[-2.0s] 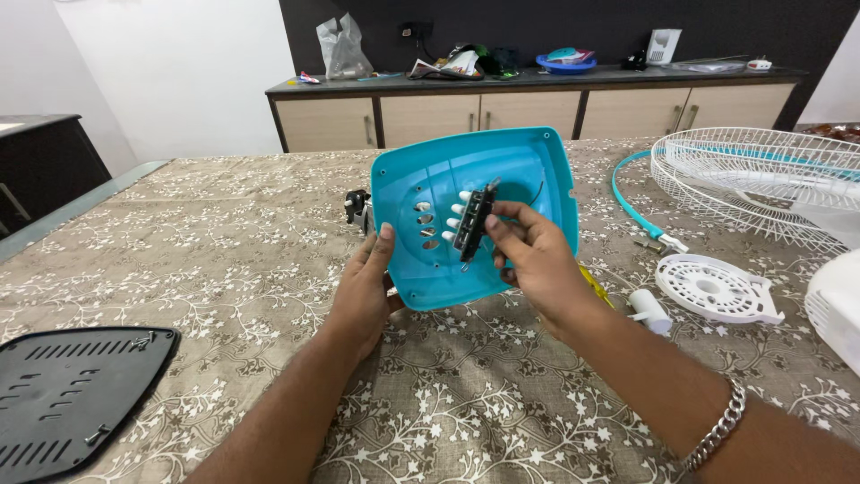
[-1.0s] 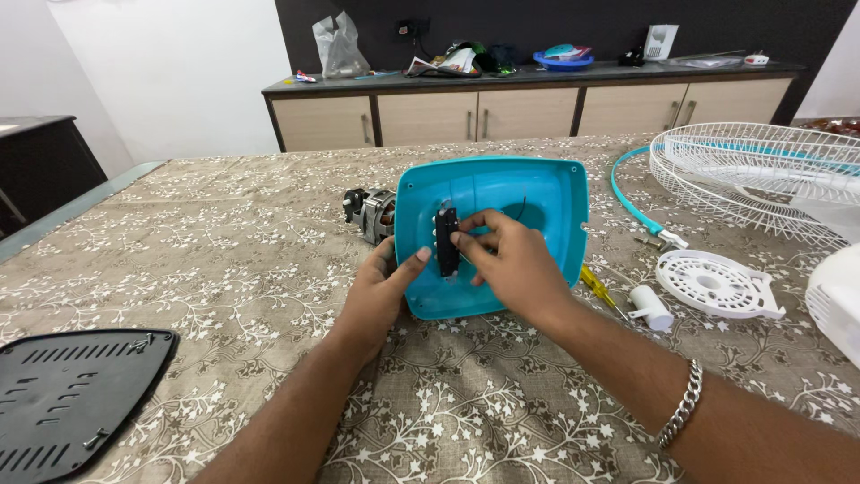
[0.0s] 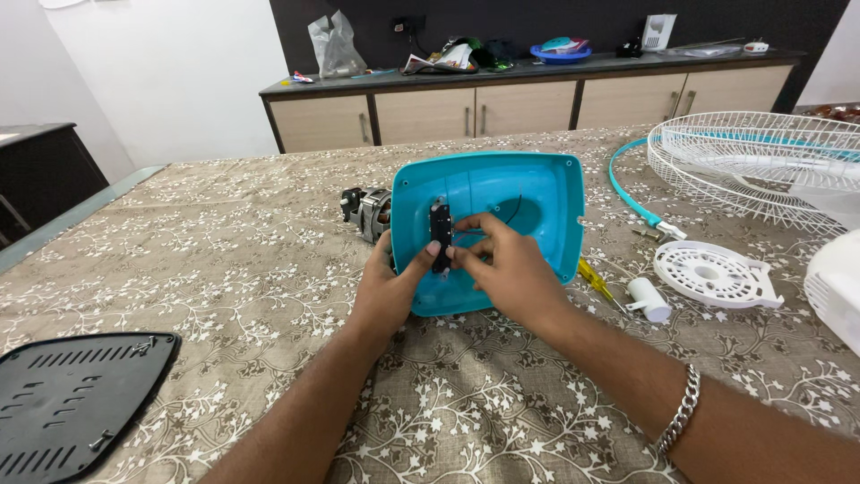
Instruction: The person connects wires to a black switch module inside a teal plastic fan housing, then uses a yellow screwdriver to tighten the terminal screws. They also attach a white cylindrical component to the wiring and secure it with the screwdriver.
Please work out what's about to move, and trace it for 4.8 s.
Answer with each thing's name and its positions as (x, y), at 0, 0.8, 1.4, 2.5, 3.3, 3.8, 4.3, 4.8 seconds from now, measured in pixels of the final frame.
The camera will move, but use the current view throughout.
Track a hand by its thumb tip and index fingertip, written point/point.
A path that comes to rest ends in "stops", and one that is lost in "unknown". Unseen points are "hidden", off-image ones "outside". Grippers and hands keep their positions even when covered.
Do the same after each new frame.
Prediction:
black switch module: (441, 237) (426, 236) stops
small metal screw: (97, 444) (97, 444) (97, 444) hidden hidden hidden (453, 244) (451, 250)
left hand: (433, 246)/(423, 234) (418, 244)/(407, 224) (419, 250)/(412, 236) (90, 429)/(82, 413) (109, 432)/(92, 432) (312, 279)/(303, 271) (449, 248)/(449, 238) (400, 224)/(383, 195)
right hand: (451, 252)/(459, 230) (442, 282)/(433, 245) (440, 283)/(430, 247) (432, 286)/(433, 273) (440, 291)/(443, 282) (438, 269)/(435, 263) (466, 246)/(452, 239) (465, 256)/(457, 252)

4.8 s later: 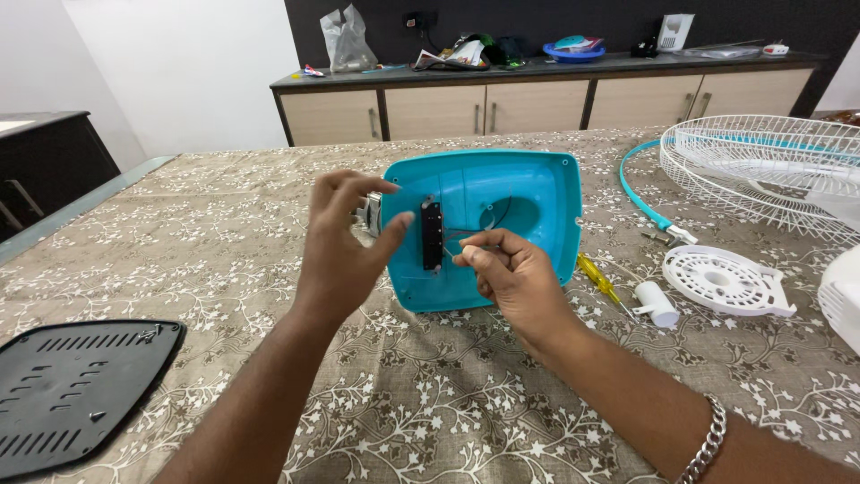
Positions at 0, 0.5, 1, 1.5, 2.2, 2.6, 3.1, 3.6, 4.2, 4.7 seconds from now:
small metal screw: (458, 245) (451, 248) (443, 219) (431, 209) hidden hidden hidden hidden (430, 203) (430, 203)
left hand: (408, 219)/(391, 189) (432, 225)/(392, 207) (434, 225)/(413, 213) (435, 228)/(413, 216) (439, 229)/(411, 215) (441, 230)/(411, 218) (441, 231)/(411, 221) (440, 231)/(408, 218) stops
right hand: (472, 252)/(464, 249) (465, 257)/(455, 248) (452, 228)/(446, 218) (444, 212)/(432, 210) (440, 206)/(433, 207) (439, 204)/(434, 204) (435, 205)/(450, 206) (435, 213)/(441, 207) (470, 209)/(495, 213) (573, 274)/(603, 264)

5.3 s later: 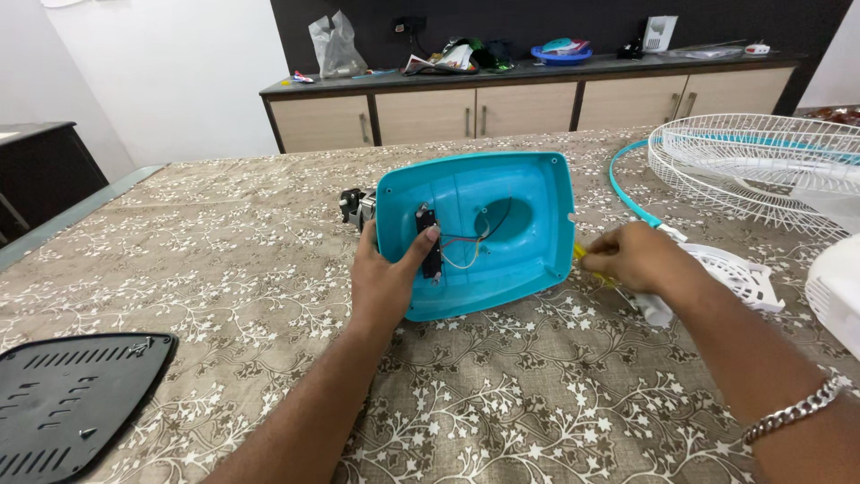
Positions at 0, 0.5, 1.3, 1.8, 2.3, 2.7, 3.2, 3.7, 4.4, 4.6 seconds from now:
yellow screwdriver: (601, 277) (598, 160) (446, 246) (446, 238) (440, 237) (437, 225) (428, 224) (415, 218) (412, 232) (408, 234)
right hand: (579, 266)/(586, 253) (569, 153)/(590, 142) (442, 246)/(454, 225) (437, 236)/(448, 222) (433, 238)/(429, 211) (442, 227)/(448, 198) (441, 228)/(422, 181) (447, 203)/(424, 176) (467, 236)/(446, 197) (453, 233)/(434, 210)

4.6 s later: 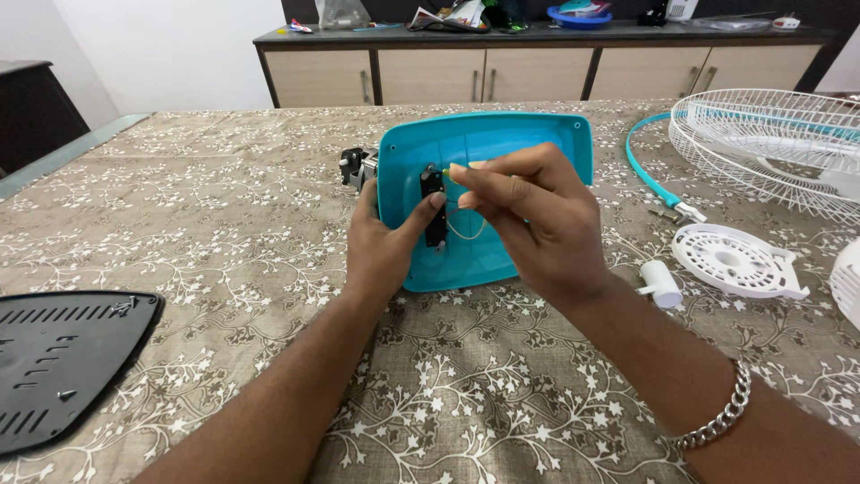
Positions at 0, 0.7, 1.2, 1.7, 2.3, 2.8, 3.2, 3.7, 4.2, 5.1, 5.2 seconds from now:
yellow screwdriver: (450, 172) (471, 174) (462, 175) hidden hidden (457, 174) (460, 176) hidden hidden (478, 168) (479, 168)
right hand: (470, 194)/(453, 165) (493, 197)/(489, 146) (479, 186)/(457, 144) (450, 213)/(430, 175) (453, 195)/(449, 162) (464, 183)/(452, 150) (461, 178)/(444, 153) (461, 203)/(445, 179) (459, 210)/(432, 195) (487, 192)/(458, 172) (479, 190)/(454, 172)

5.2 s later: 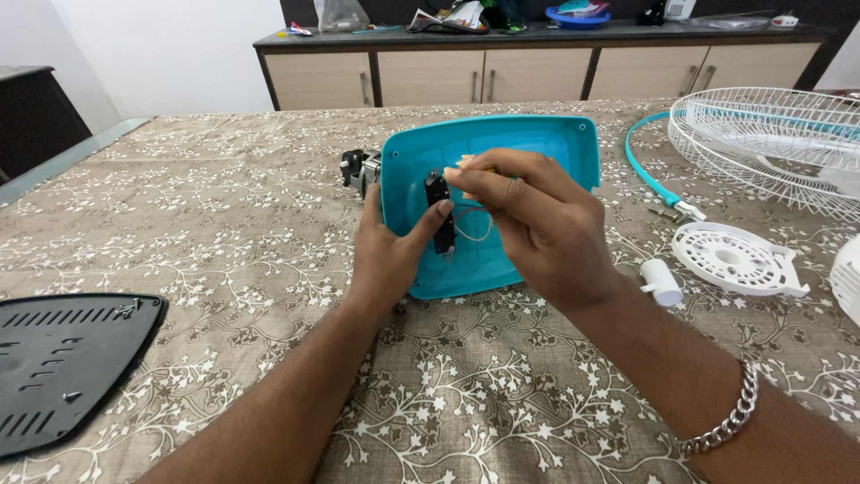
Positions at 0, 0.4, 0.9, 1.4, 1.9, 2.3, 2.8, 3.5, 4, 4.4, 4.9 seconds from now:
yellow screwdriver: (478, 169) (477, 200) (603, 152) (633, 252) (618, 269) (619, 265) stops
white cylindrical capacitor: (660, 282) (660, 282) (660, 282) (660, 282) (660, 282) (660, 282) (660, 282) (660, 282) (668, 271) (681, 179) (596, 229)
small metal screw: (71, 395) (71, 395) (71, 395) (71, 395) (71, 395) (71, 395) (188, 350) (344, 290) (469, 343) (421, 332) (370, 320)
left hand: (446, 207)/(413, 184) (444, 206)/(413, 183) (450, 218)/(413, 181) (443, 216)/(409, 183) (411, 197)/(375, 179) (152, 336)/(147, 321) (90, 399)/(82, 394) (337, 300)/(340, 293) (459, 345)/(464, 330) (346, 314)/(346, 307) (485, 256)/(478, 241)
right hand: (479, 191)/(454, 173) (464, 195)/(452, 171) (616, 74)/(635, 62) (590, 219)/(599, 210) (583, 223)/(593, 220) (573, 225)/(583, 207) (577, 221)/(587, 211) (632, 240)/(652, 238) (640, 278)/(654, 241) (664, 170)/(633, 170) (585, 178)/(550, 198)

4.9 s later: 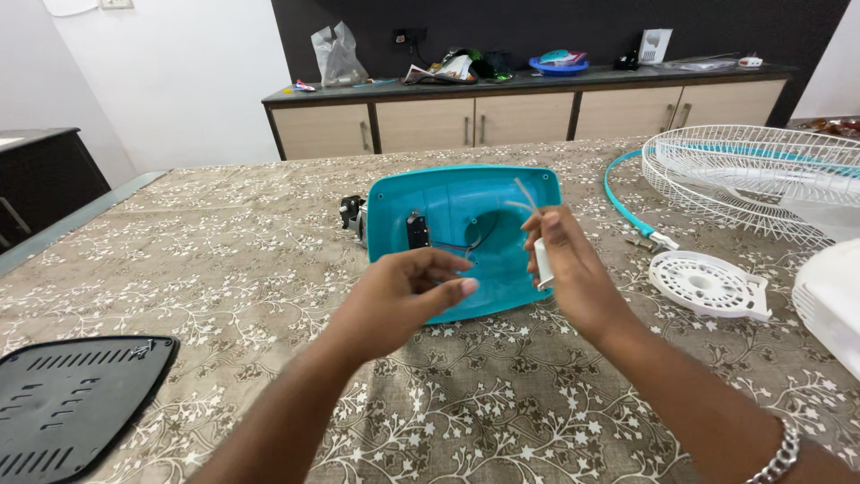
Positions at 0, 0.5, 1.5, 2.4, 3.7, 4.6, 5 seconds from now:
white cylindrical capacitor: (544, 262) (519, 328) (535, 349) (547, 345) (551, 344) (560, 360) (562, 363)
small metal screw: (365, 352) (326, 344) stops
left hand: (467, 288)/(462, 275) (456, 258)/(459, 256) (468, 276)/(470, 264) (476, 286)/(479, 275) (480, 297)/(481, 280) (475, 298)/(482, 289) (469, 298)/(484, 294)
right hand: (553, 217)/(526, 234) (496, 277)/(482, 277) (489, 274)/(478, 283) (499, 278)/(490, 293) (503, 272)/(502, 291) (503, 294)/(515, 310) (505, 298)/(504, 311)

